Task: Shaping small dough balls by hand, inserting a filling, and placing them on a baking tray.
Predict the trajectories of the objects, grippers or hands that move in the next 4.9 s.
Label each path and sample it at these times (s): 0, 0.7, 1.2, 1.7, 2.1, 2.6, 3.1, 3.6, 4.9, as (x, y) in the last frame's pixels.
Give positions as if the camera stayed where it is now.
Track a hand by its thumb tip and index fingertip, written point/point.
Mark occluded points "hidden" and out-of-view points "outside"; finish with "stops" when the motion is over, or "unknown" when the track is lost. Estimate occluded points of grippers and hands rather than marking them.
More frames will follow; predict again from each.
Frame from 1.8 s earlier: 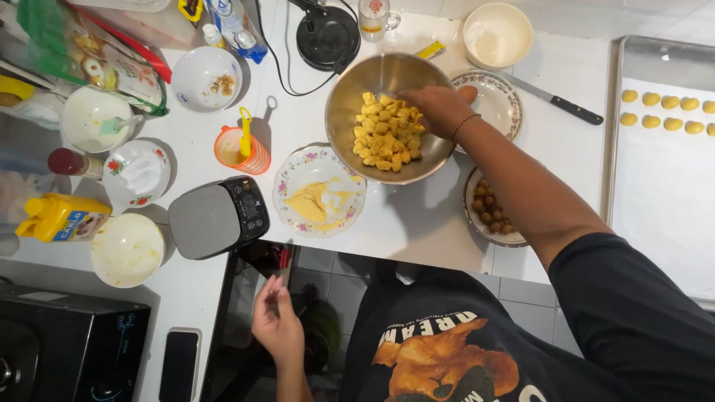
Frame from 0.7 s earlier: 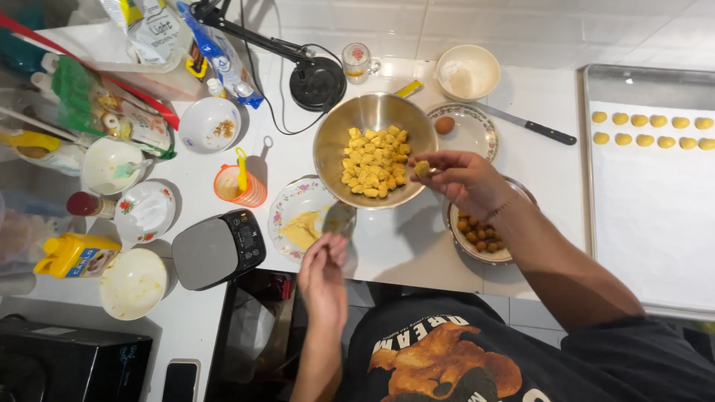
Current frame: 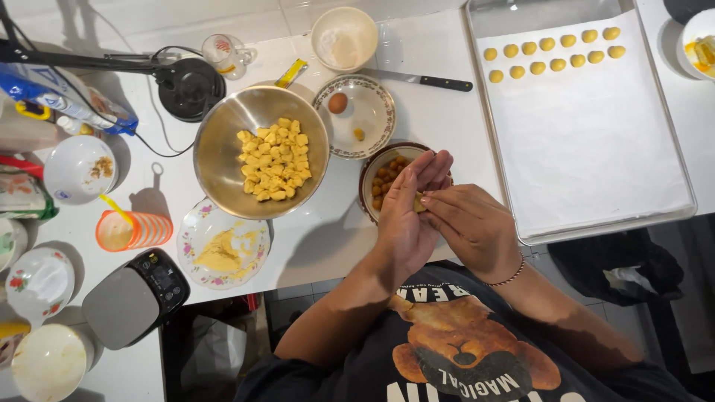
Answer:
yellow dough piece: (419, 203) (374, 179) (334, 172) (378, 170) (392, 184) (410, 202) (399, 207) (398, 210) (330, 237)
small yellow dough scrap: hidden (401, 157) (393, 139) (387, 125) stops
left hand: (412, 173)/(430, 153) (366, 155)/(371, 137) (321, 154)/(322, 133) (357, 149)/(378, 117) (371, 157)/(404, 125) (397, 169)/(431, 142) (375, 167)/(422, 141) (360, 171)/(423, 137) (288, 210)/(327, 175)
right hand: (424, 209)/(423, 200) (402, 157)/(402, 150) (395, 129)/(388, 130) (380, 179)/(372, 159) (397, 204)/(385, 197) (398, 210)/(386, 177) (397, 195)/(393, 205) (391, 200)/(388, 205) (465, 185)/(468, 177)

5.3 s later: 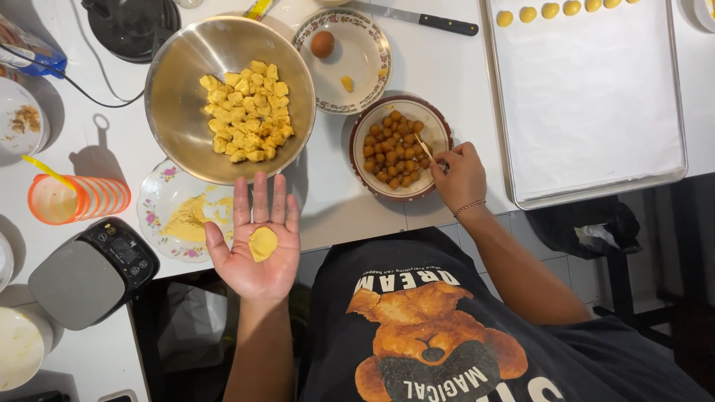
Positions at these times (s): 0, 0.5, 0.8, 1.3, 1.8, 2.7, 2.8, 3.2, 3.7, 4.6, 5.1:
yellow dough piece: (263, 243) (243, 244) (242, 237) (242, 230) (238, 234) (243, 233) (253, 228) (359, 187) (394, 198) (303, 212) (271, 287)
brown filling ball: hidden hidden hidden hidden hidden (431, 140) (429, 135) (393, 191) (395, 197) (304, 210) (270, 285)
wooden toothpick: (425, 148) (444, 157) (437, 156) (434, 154) (431, 154) (438, 150) (437, 144) (395, 199) (407, 215) (420, 141) (422, 148)
small yellow dough scrap: (382, 73) (382, 73) (382, 73) (382, 73) (382, 73) (382, 73) (382, 73) (382, 73) (382, 73) (382, 73) (403, 92)
left hand: (206, 226)/(239, 180) (185, 229)/(216, 185) (184, 221)/(215, 178) (184, 212)/(217, 170) (181, 217)/(213, 175) (187, 216)/(221, 175) (198, 208)/(234, 167) (312, 146)/(380, 112) (349, 154)/(424, 119) (258, 177)/(290, 145) (211, 283)/(222, 233)
right hand: (434, 165)/(438, 161) (465, 168)/(463, 166) (459, 167)/(458, 165) (449, 167)/(448, 164) (445, 165)/(445, 162) (446, 167)/(445, 165) (448, 163)/(448, 158) (438, 194)/(432, 189) (451, 201)/(439, 197) (439, 145)/(435, 145) (378, 76)/(380, 74)

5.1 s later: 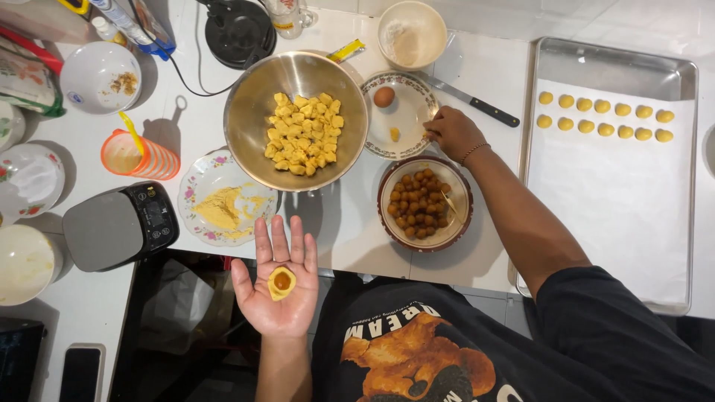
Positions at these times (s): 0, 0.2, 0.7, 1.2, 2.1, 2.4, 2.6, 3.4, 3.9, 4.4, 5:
yellow dough piece: (281, 284) (278, 291) (328, 246) (425, 221) (446, 243) (448, 242) (451, 244) (456, 249) (454, 251) (458, 236) (463, 229)
brown filling ball: (281, 281) (278, 288) (329, 243) (426, 220) (447, 239) (446, 236) (453, 240) (459, 247) (453, 250) (460, 238) (464, 228)
small yellow dough scrap: (443, 151) (450, 160) (467, 184) (509, 241) (467, 244) (454, 244) hidden hidden hidden hidden hidden
left hand: (232, 262)/(258, 222) (227, 274)/(249, 231) (289, 216)/(321, 182) (408, 176)/(456, 163) (434, 196)/(490, 189) (434, 199)/(486, 186) (437, 201)/(487, 186) (447, 208)/(492, 185) (440, 210)/(453, 183) (409, 195)/(446, 189) (458, 235)/(460, 220)
right hand: (426, 134)/(428, 132) (425, 139)/(427, 136) (478, 181)/(470, 172) (509, 242)/(498, 234) (457, 246)/(455, 242) (485, 239)/(490, 226) (461, 252)/(472, 240) (464, 258)/(474, 225) (446, 265)/(451, 242) (462, 241)/(457, 222) (455, 242)/(457, 217)

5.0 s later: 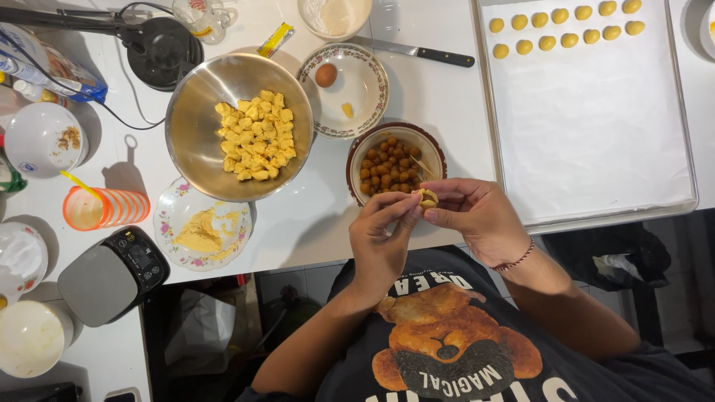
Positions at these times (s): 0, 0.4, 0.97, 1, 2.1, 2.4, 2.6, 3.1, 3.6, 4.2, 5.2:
yellow dough piece: (427, 199) (425, 197) (422, 197) (422, 198) (421, 203) (419, 202) (418, 201) (423, 200) (414, 197) (335, 207) (322, 194)
left hand: (421, 207)/(419, 191) (424, 207)/(415, 187) (419, 205)/(413, 187) (418, 205)/(413, 187) (416, 206)/(415, 185) (411, 197)/(411, 180) (410, 194)/(413, 175) (425, 205)/(416, 180) (406, 196)/(409, 177) (330, 214)/(325, 193) (311, 204)/(311, 182)
right hand: (423, 214)/(421, 187) (425, 209)/(427, 188) (428, 202)/(428, 188) (427, 203)/(427, 188) (428, 203)/(423, 191) (431, 205)/(426, 187) (430, 208)/(425, 189) (425, 210)/(425, 190) (421, 197)/(417, 183) (354, 113)/(350, 109) (354, 96)/(356, 84)

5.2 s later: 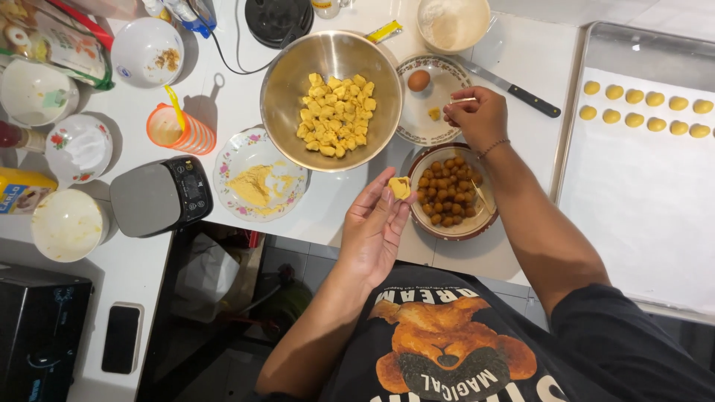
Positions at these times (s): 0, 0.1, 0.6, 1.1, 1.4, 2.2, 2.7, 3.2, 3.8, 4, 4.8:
yellow dough piece: (399, 188) (401, 191) (426, 208) (441, 214) (450, 216) (450, 210) (453, 212) (460, 219) (469, 231) (467, 231) (474, 224)
left hand: (388, 193)/(390, 173) (391, 194)/(396, 176) (423, 219)/(419, 189) (446, 228)/(433, 199) (450, 228)/(442, 199) (442, 217)/(445, 194) (449, 221)/(449, 194) (459, 230)/(454, 198) (472, 246)/(465, 212) (474, 246)/(465, 212) (478, 234)/(475, 208)
right hand: (447, 109)/(452, 99) (444, 121)/(445, 114) (451, 135)/(434, 111) (456, 220)/(453, 206) (470, 217)/(467, 209) (471, 218)/(472, 213) (487, 225)/(497, 224) (492, 231)/(496, 230) (489, 226)/(476, 226) (503, 227)/(479, 224) (509, 224)/(486, 222)

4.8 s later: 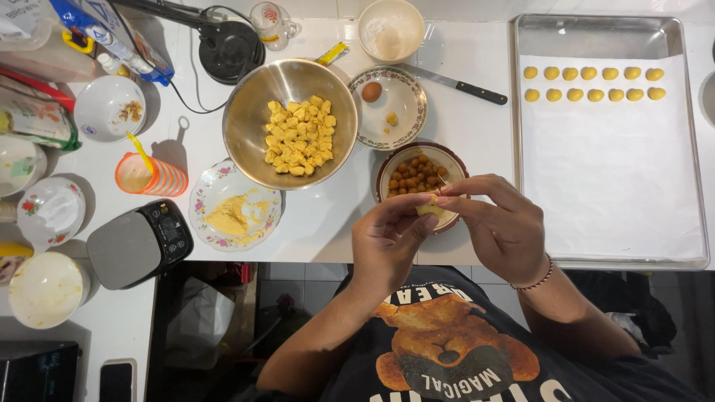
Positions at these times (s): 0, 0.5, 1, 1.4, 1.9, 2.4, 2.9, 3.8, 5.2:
yellow dough piece: (430, 209) (436, 205) (432, 208) (450, 208) (534, 199) (587, 206) (585, 205) (535, 192) hidden
left hand: (438, 218)/(429, 194) (433, 218)/(435, 190) (424, 217)/(428, 188) (438, 218)/(445, 196) (525, 209)/(530, 182) (581, 210)/(595, 189) (582, 212)/(600, 201) (520, 192)/(521, 175) (528, 201)/(569, 143)
right hand: (460, 202)/(439, 204) (478, 206)/(462, 180) (443, 218)/(450, 199) (451, 218)/(459, 205) (537, 216)/(555, 181) (583, 208)/(588, 188) (578, 211)/(586, 190) (533, 197)/(543, 178) (524, 239)/(539, 132)

